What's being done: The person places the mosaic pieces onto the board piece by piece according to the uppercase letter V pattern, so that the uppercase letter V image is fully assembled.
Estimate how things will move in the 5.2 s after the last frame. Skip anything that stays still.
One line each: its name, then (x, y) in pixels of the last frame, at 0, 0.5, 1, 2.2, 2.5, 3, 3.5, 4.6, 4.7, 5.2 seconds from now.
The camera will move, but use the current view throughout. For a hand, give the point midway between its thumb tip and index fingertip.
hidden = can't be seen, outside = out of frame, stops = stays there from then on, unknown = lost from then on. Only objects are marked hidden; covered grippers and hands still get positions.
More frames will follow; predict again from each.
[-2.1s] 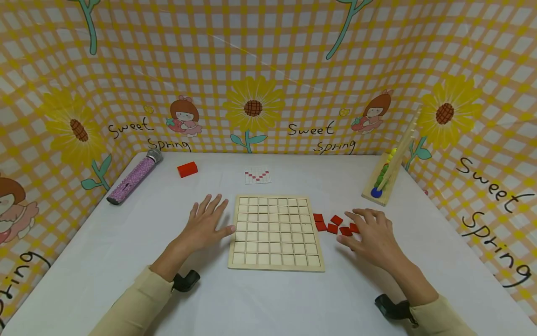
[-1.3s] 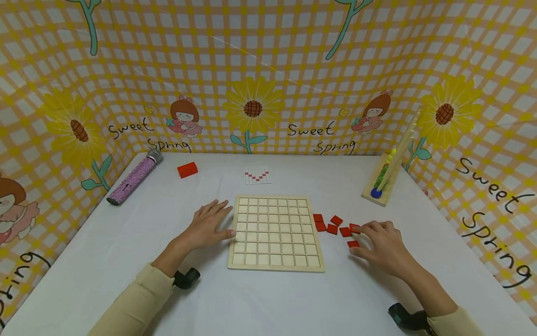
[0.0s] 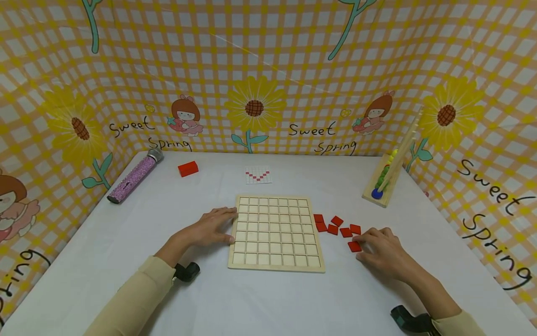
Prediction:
red square mosaic tile: (354, 246) (354, 246) (354, 247) (339, 245) (331, 245) (318, 245) (305, 245) (284, 248) (282, 248) (277, 249)
right hand: (367, 247) (368, 246) (369, 247) (355, 245) (347, 245) (334, 245) (322, 245) (300, 247) (298, 247) (294, 247)

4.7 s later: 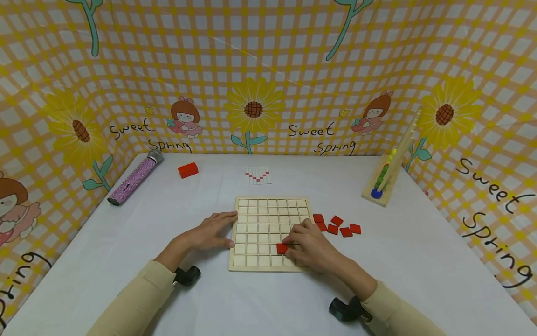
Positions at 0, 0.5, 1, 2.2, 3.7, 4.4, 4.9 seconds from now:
right hand: (298, 247) (294, 246) (292, 246) (307, 240) (350, 229) (361, 226) (366, 227)

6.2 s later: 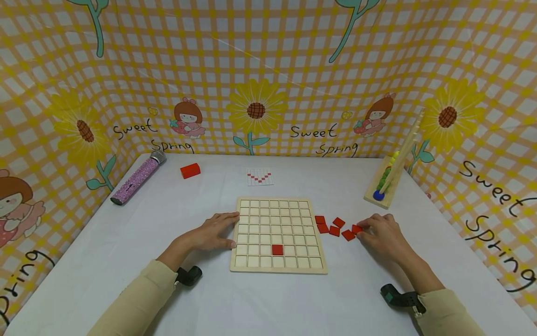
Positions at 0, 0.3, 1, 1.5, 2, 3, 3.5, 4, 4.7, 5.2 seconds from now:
red square mosaic tile: (357, 229) (354, 228) (341, 227) (327, 229) (314, 231) (293, 233) (282, 236) (274, 238) (266, 238) (265, 239)
right hand: (370, 229) (368, 228) (355, 229) (341, 230) (328, 230) (307, 233) (296, 237) (288, 237) (282, 238) (280, 237)

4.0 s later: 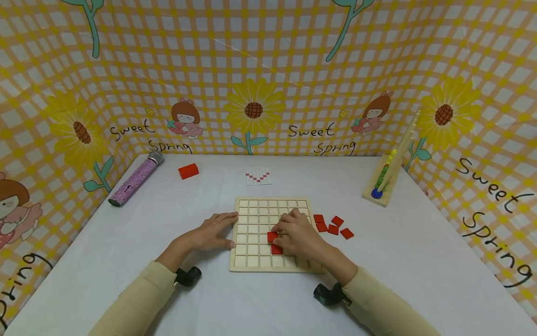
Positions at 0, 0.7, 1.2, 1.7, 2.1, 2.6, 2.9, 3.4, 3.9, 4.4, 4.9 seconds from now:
right hand: (286, 236) (280, 237) (279, 236) (279, 237) (280, 237) (290, 233) (301, 231) (319, 229) (333, 228) (345, 228) (353, 230)

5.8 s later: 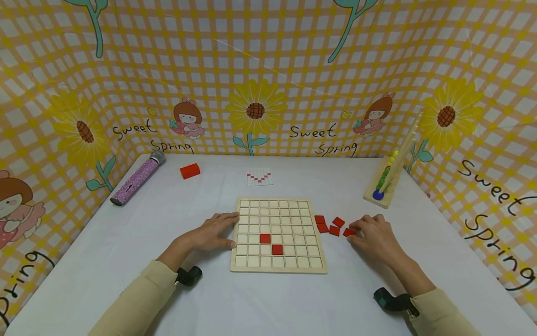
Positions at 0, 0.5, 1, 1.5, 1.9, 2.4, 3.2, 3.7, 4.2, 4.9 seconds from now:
red square mosaic tile: (349, 232) (349, 232) (345, 231) (335, 229) (321, 230) (304, 230) (280, 229) (268, 229) (258, 228) (254, 228)
right hand: (361, 233) (362, 233) (359, 232) (348, 231) (335, 230) (318, 230) (294, 229) (283, 228) (273, 227) (269, 227)

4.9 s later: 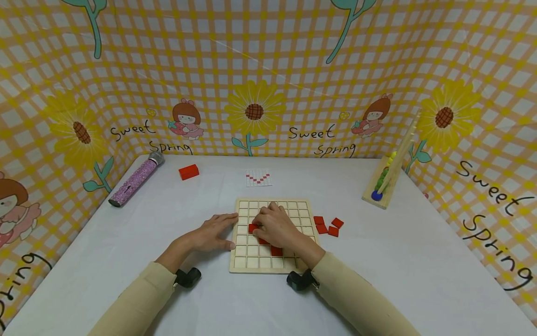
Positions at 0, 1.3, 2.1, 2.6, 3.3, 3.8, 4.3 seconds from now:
right hand: (268, 228) (274, 225) (299, 222) (318, 221) (342, 220) (350, 221) (352, 221)

